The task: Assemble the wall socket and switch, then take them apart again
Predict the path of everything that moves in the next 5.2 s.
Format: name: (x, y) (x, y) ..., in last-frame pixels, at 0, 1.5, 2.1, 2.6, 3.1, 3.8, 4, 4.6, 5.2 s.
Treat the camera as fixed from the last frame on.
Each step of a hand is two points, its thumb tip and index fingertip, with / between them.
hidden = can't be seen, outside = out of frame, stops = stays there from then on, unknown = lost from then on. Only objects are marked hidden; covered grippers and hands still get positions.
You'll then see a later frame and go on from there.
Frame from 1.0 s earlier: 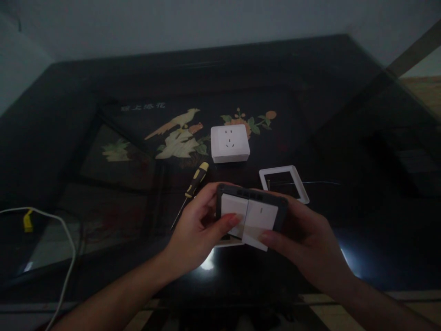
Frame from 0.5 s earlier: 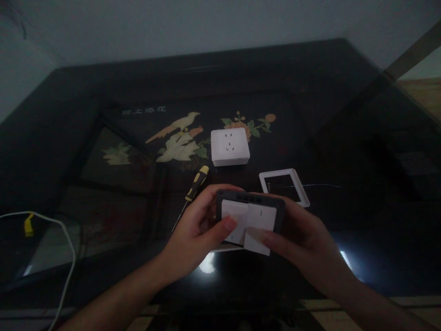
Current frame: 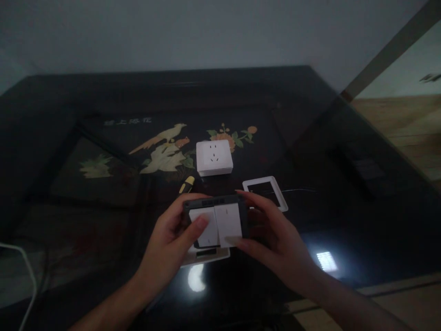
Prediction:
dark switch module with white rockers: (216, 222) (137, 188) (130, 189) (124, 192) (127, 187) (112, 164) (125, 168) (124, 168) (117, 167)
white switch cover frame: (265, 194) (265, 194) (265, 194) (265, 194) (265, 194) (265, 194) (265, 194) (265, 194) (243, 203)
yellow and black screwdriver: (185, 188) (185, 188) (185, 188) (184, 194) (171, 211) (171, 211) (171, 211) (171, 211) (187, 204)
left hand: (206, 214)/(208, 203) (144, 197)/(133, 170) (153, 198)/(155, 180) (173, 204)/(182, 185) (152, 197)/(154, 180) (85, 154)/(104, 151) (99, 165)/(100, 154) (100, 168)/(105, 158) (182, 207)/(189, 187)
right hand: (233, 243)/(236, 196) (255, 216)/(240, 192) (242, 221)/(227, 196) (242, 220)/(228, 198) (239, 223)/(227, 198) (239, 222)/(226, 198) (238, 222)/(226, 199) (238, 223)/(226, 198) (240, 219)/(225, 199)

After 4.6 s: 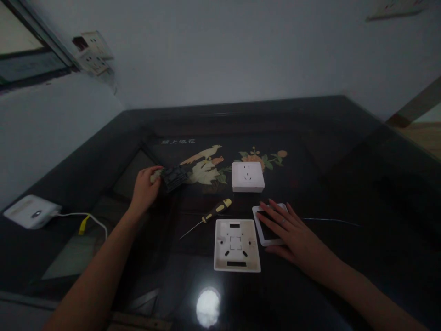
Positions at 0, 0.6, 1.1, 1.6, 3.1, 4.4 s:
white switch cover frame: (271, 224) (272, 224) (257, 230) (208, 204) (196, 171) (196, 171)
open white mounting box: (236, 245) (236, 245) (222, 246) (178, 255) (175, 195) (173, 195)
yellow and black screwdriver: (206, 218) (220, 215) (197, 202) (171, 220) (158, 185) (271, 218)
left hand: (160, 176)/(163, 168) (216, 216)/(223, 200) (197, 211)/(203, 202) (179, 230)/(180, 223) (163, 187)/(164, 179) (228, 188)/(227, 163)
right hand: (267, 243)/(256, 215) (268, 240)/(255, 216) (250, 248)/(240, 221) (200, 220)/(202, 196) (195, 182)/(195, 172) (287, 226)/(272, 220)

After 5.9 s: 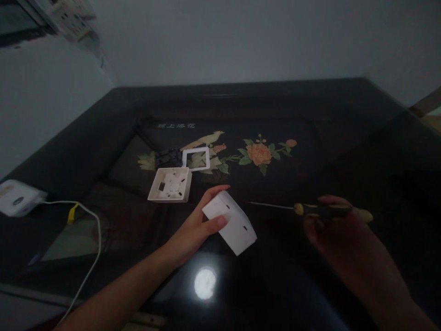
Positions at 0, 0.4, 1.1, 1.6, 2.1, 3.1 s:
yellow and black screwdriver: (307, 210) (288, 209) (258, 203) (256, 206) stops
white wall socket with box: (230, 222) (228, 228) (231, 233) (231, 254) (227, 243) (232, 230)
white socket cover frame: (240, 214) (239, 221) (242, 230) (244, 255) (240, 241) hidden
left hand: (229, 216)/(226, 189) (231, 220)/(227, 192) (236, 238)/(229, 193) (232, 234)/(242, 209) (242, 254)/(236, 206) (246, 259)/(240, 215)
right hand: (340, 205)/(319, 203) (298, 223)/(291, 208) (266, 232)/(255, 211) (265, 244)/(256, 214) (235, 264)/(236, 217) (251, 255)/(233, 218)

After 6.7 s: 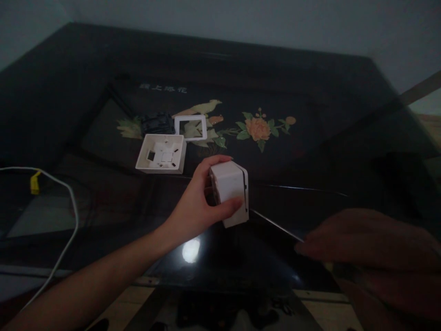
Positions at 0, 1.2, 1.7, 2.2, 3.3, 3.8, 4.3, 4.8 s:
yellow and black screwdriver: (317, 256) hidden hidden (252, 266) (280, 260) (266, 184) stops
white wall socket with box: (230, 192) (229, 190) (227, 191) (226, 191) (224, 188) (224, 191) (232, 197) (255, 212)
white socket cover frame: (245, 191) (244, 189) (243, 189) (241, 188) (236, 183) (234, 187) (242, 193) (253, 215)
left hand: (243, 200)/(228, 162) (246, 204)/(227, 161) (245, 206)/(227, 163) (242, 207)/(225, 162) (240, 197)/(218, 158) (236, 197)/(213, 150) (236, 205)/(224, 159) (247, 241)/(240, 166)

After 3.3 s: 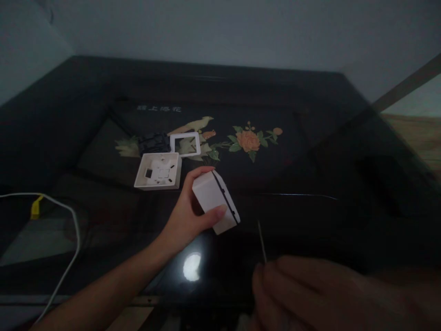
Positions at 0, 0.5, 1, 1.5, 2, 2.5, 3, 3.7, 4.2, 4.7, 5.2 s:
yellow and black screwdriver: (266, 265) (257, 193) stops
white wall socket with box: (215, 201) (215, 204) (223, 209) (243, 222) (248, 232) (248, 232) (250, 229) (230, 194) (233, 201) (233, 203) (229, 206)
white socket cover frame: (227, 195) (226, 197) (234, 201) (245, 220) (250, 232) (250, 234) (251, 235) (282, 176) (276, 184) stops
left hand: (229, 209)/(209, 173) (224, 209)/(205, 166) (225, 217)/(215, 174) (239, 250)/(227, 180) (233, 244)/(229, 198) (232, 242)/(233, 203) (235, 250)/(231, 195) (229, 215)/(214, 167) (228, 218)/(227, 175) (229, 221)/(230, 179) (225, 228)/(227, 177)
right hand: (256, 323)/(254, 315) (266, 199)/(251, 198) (238, 242)/(239, 188) (257, 252)/(248, 223) (263, 254)/(251, 249) (263, 259)/(251, 250) (274, 268)/(253, 242) (298, 164)/(290, 163) (290, 171)/(286, 173) (292, 185)/(287, 186) (269, 212)/(247, 209)

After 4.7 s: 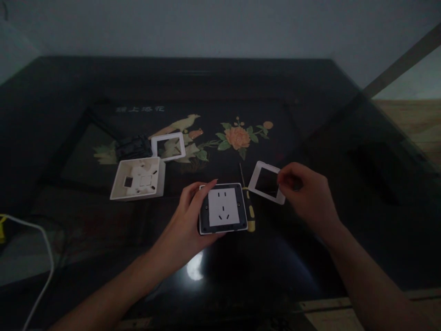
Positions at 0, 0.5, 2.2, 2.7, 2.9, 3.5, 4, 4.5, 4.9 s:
yellow and black screwdriver: (247, 196) (245, 196) (299, 190) (297, 192) (292, 194) (273, 198) (278, 192) (271, 188) (268, 186)
left hand: (220, 227)/(217, 182) (216, 235)/(214, 181) (222, 227)/(222, 188) stops
right hand: (285, 183)/(280, 185) (262, 214)/(239, 212) (323, 177)/(328, 169) (321, 183)/(325, 176) unknown

